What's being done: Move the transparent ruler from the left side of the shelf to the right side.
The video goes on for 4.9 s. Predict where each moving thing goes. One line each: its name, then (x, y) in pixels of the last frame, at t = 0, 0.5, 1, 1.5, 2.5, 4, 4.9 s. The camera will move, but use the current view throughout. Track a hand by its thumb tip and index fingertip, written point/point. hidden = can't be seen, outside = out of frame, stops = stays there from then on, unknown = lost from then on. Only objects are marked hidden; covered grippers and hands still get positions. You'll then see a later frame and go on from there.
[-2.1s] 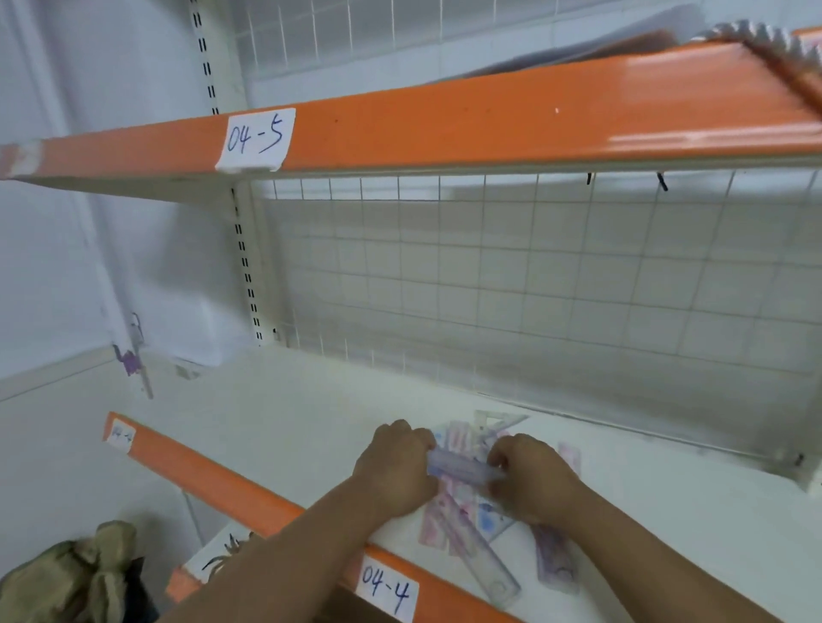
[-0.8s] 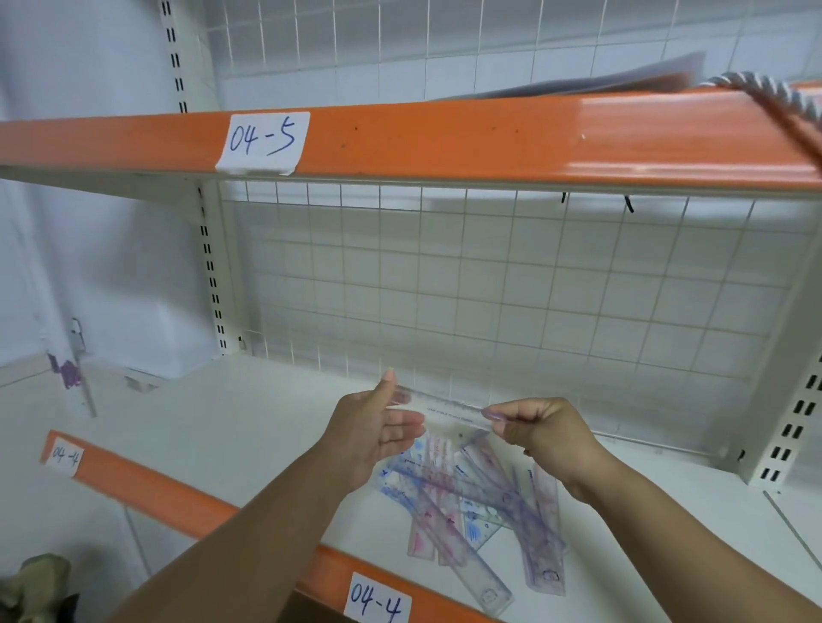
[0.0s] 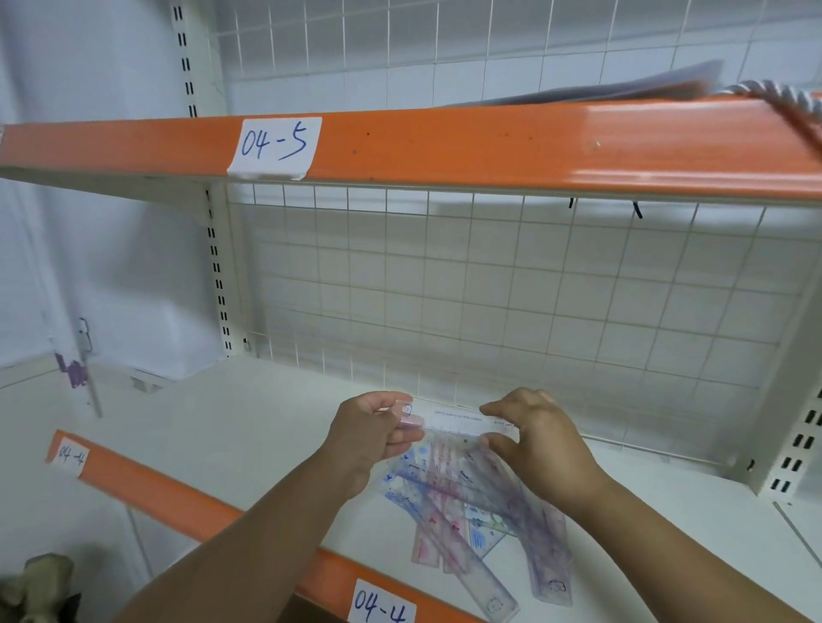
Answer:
transparent straight ruler: (456, 421) (491, 407) (449, 422) (445, 434) (498, 484) outside outside
left hand: (399, 409)/(413, 401) (435, 429)/(434, 435) (398, 415)/(404, 430) (401, 417)/(398, 403) (421, 486)/(411, 489) outside outside
right hand: (480, 431)/(477, 402) (464, 427)/(455, 428) (487, 460)/(489, 413) (497, 481)/(493, 450) (549, 508)/(540, 462) outside outside

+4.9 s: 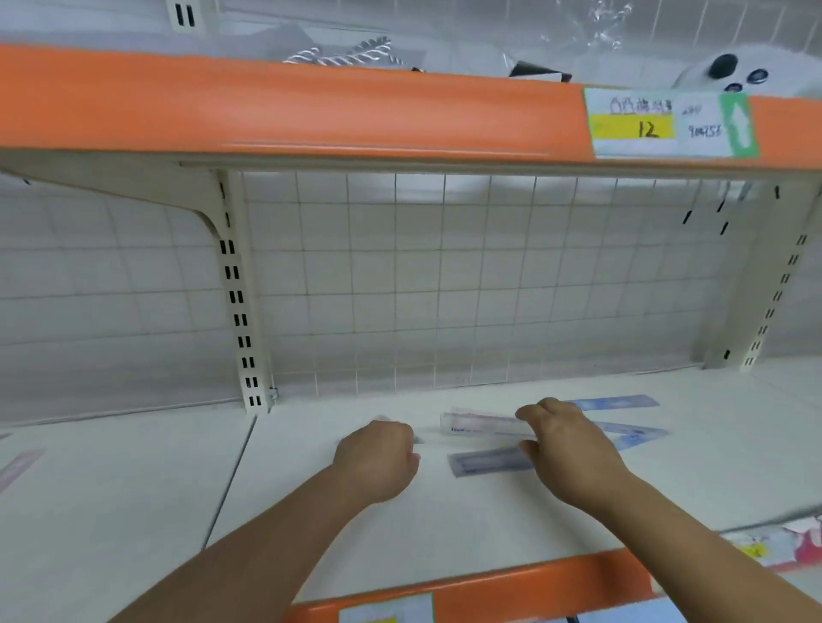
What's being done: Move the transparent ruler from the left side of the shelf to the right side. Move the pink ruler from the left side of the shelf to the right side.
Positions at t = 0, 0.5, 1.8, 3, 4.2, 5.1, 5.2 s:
transparent straight ruler: (491, 425) (516, 430) (494, 459) (545, 456) hidden hidden hidden
left hand: (414, 444)/(405, 450) (443, 463)/(437, 479) (436, 465)/(424, 471) (297, 527)/(276, 537) outside outside outside
right hand: (520, 433)/(512, 410) (540, 427)/(523, 416) (517, 452)/(505, 448) (350, 512)/(361, 504) outside outside outside

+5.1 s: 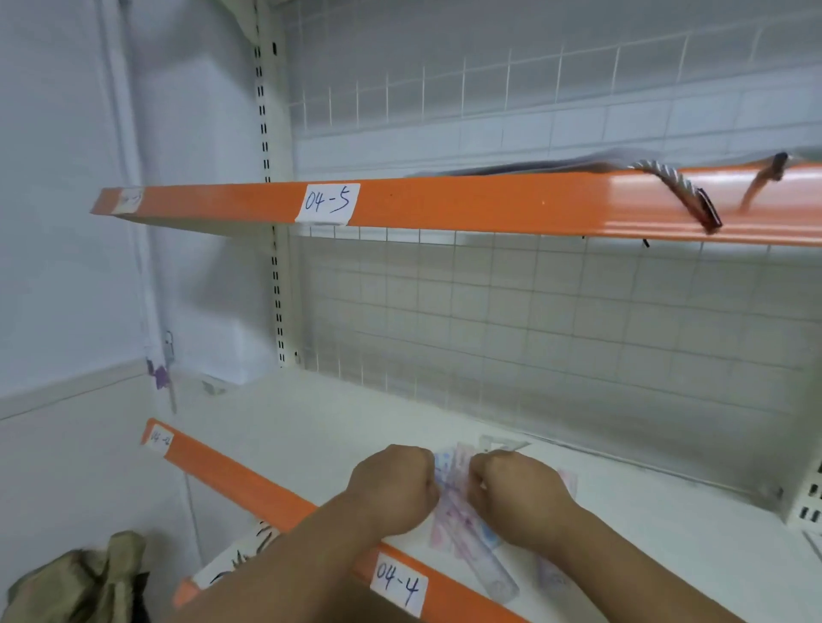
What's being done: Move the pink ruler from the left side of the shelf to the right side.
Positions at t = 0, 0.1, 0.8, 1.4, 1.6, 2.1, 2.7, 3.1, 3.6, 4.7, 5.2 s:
transparent straight ruler: hidden hidden (495, 482) (489, 486) (524, 457) (483, 451) (510, 415) (472, 433) (475, 450) outside outside
left hand: (435, 471)/(426, 475) (433, 468)/(425, 472) (446, 472)/(442, 476) (441, 481)/(436, 482) (443, 476)/(437, 479) (461, 417)/(461, 431) (470, 425)/(472, 435) (452, 427)/(453, 439) (462, 471)/(449, 416) outside/(789, 587) outside
right hand: (466, 476)/(478, 482) (467, 473)/(475, 483) (531, 538)/(529, 515) (546, 516)/(540, 506) (578, 487)/(559, 489) (511, 461)/(501, 460) (510, 423)/(505, 425) (508, 470)/(516, 427) (529, 459)/(521, 444) outside unknown

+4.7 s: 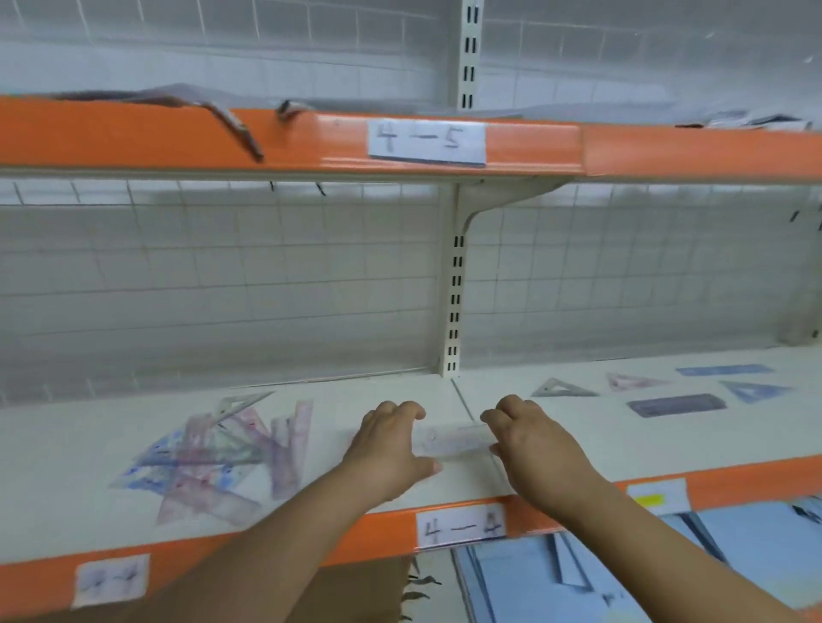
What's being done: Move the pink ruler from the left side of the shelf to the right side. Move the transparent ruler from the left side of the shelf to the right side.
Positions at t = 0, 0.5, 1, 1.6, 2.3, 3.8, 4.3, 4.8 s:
transparent straight ruler: (453, 439) (672, 456) (709, 394) (689, 390) (686, 398) (723, 396) hidden hidden
left hand: (443, 460)/(425, 409) (618, 471)/(596, 426) (613, 405)/(608, 410) (616, 399)/(597, 403) (618, 404)/(605, 409) (555, 439)/(540, 449) (346, 549)/(337, 575) (174, 526)/(174, 541)
right hand: (496, 434)/(481, 413) (708, 458)/(677, 438) (738, 397)/(712, 383) (694, 387)/(672, 383) (677, 400)/(668, 401) (583, 432)/(554, 418) (399, 528)/(370, 503) (249, 471)/(240, 467)

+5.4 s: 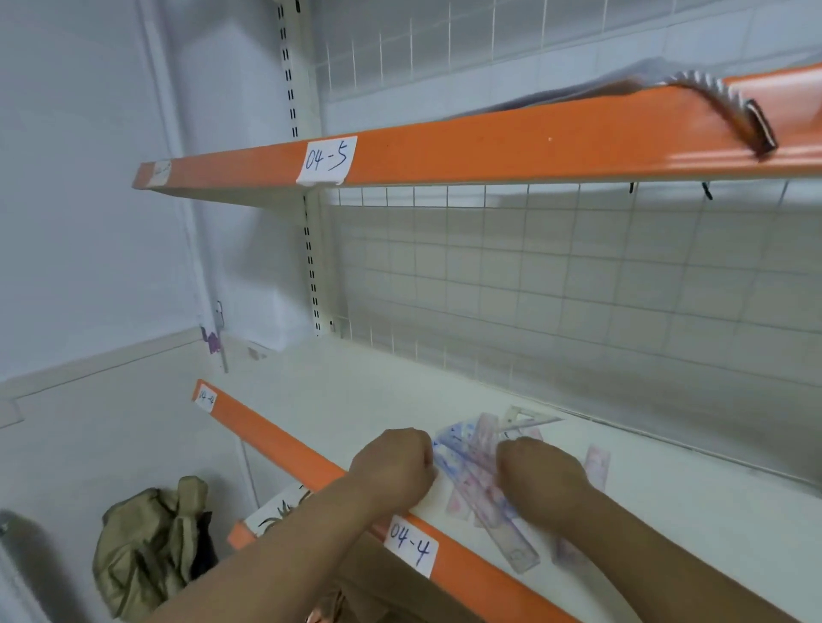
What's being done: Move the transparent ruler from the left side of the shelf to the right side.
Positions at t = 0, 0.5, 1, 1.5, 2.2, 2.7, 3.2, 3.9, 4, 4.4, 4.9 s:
pink patterned ruler: (595, 469) (596, 478) (581, 473) (564, 403) (517, 399) (508, 391) (504, 397) (506, 430) (506, 433) (531, 468) (695, 562)
left hand: (432, 455)/(427, 463) (484, 459)/(484, 474) (509, 455)/(504, 467) (537, 437)/(536, 445) (516, 415)/(512, 411) (454, 359)/(465, 374) (462, 375)/(473, 387) (441, 437)/(454, 407) (443, 438)/(453, 410) (455, 454)/(474, 427) (582, 516)/(600, 487)
right hand: (505, 473)/(510, 477) (599, 473)/(608, 480) (608, 485)/(607, 481) (562, 410)/(553, 412) (535, 392)/(545, 384) (561, 415)/(556, 404) (531, 432)/(536, 393) (582, 490)/(569, 457) (578, 491)/(567, 461) (615, 544)/(603, 509) outside

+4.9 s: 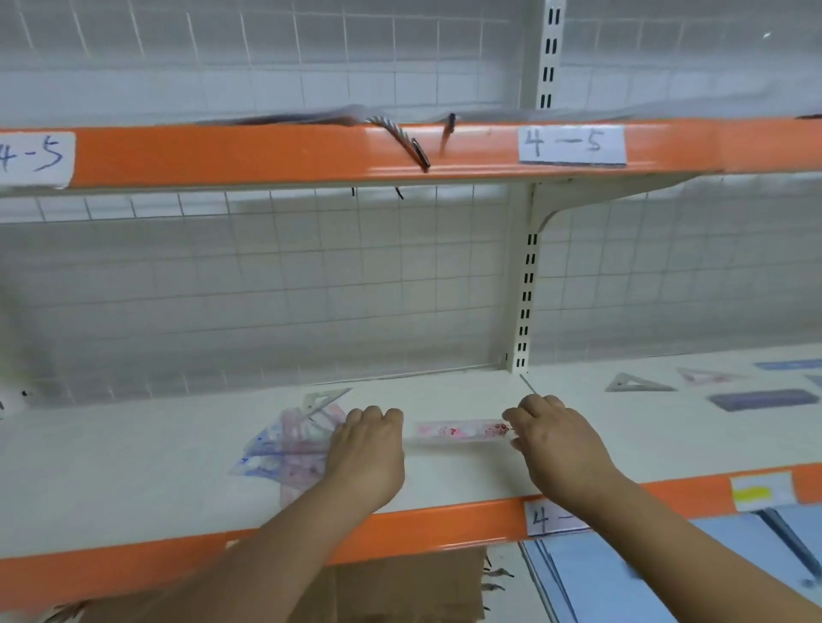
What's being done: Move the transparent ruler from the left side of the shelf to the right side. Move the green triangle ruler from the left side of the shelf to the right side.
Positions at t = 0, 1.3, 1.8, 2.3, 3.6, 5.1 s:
pink patterned ruler: (457, 430) (802, 402) (798, 376) outside outside hidden
left hand: (392, 441)/(397, 415) (708, 388)/(714, 368) (730, 380)/(737, 359) (809, 380)/(795, 355) outside (793, 555)/(791, 584)
right hand: (534, 466)/(522, 439) outside outside outside outside (813, 509)/(816, 505)

